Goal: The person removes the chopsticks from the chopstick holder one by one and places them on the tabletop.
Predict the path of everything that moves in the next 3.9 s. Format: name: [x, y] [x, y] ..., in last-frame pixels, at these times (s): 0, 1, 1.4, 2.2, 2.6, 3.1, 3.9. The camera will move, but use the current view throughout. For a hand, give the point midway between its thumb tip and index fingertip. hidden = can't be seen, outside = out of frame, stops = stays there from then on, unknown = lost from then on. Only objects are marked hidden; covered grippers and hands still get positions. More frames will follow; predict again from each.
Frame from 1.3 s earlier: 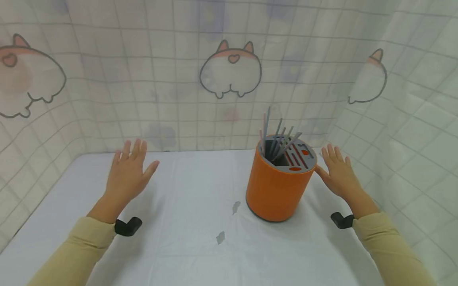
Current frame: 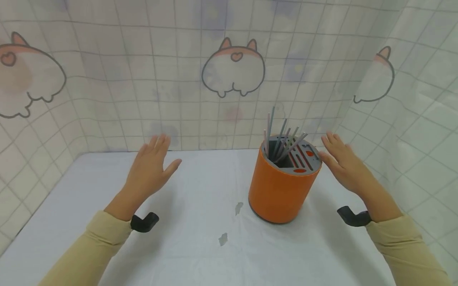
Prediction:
pink chopstick: [266, 143] [266, 143] [266, 143] [266, 144] [266, 144] [266, 129] hidden
right hand: [317, 145] [290, 148] [288, 158] [287, 151] stops

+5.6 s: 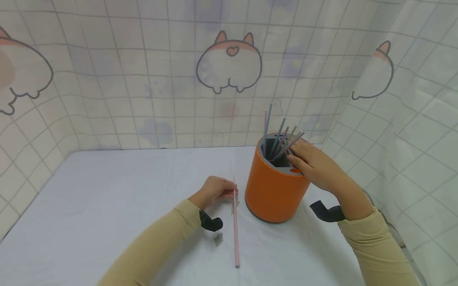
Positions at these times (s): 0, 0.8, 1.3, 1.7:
left hand: [236, 184] [231, 182] [242, 135] [253, 120]

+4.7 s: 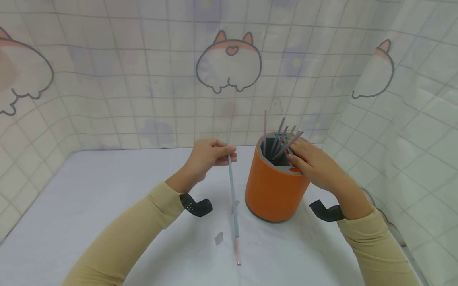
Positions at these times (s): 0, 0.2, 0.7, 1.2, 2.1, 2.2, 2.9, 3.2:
blue chopstick: hidden [228, 202] [225, 217] stops

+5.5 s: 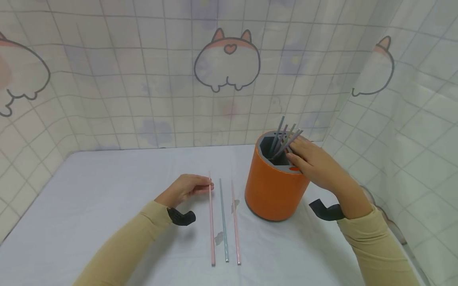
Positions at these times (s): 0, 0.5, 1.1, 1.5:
left hand: [211, 181] [212, 185] [212, 176] [234, 144]

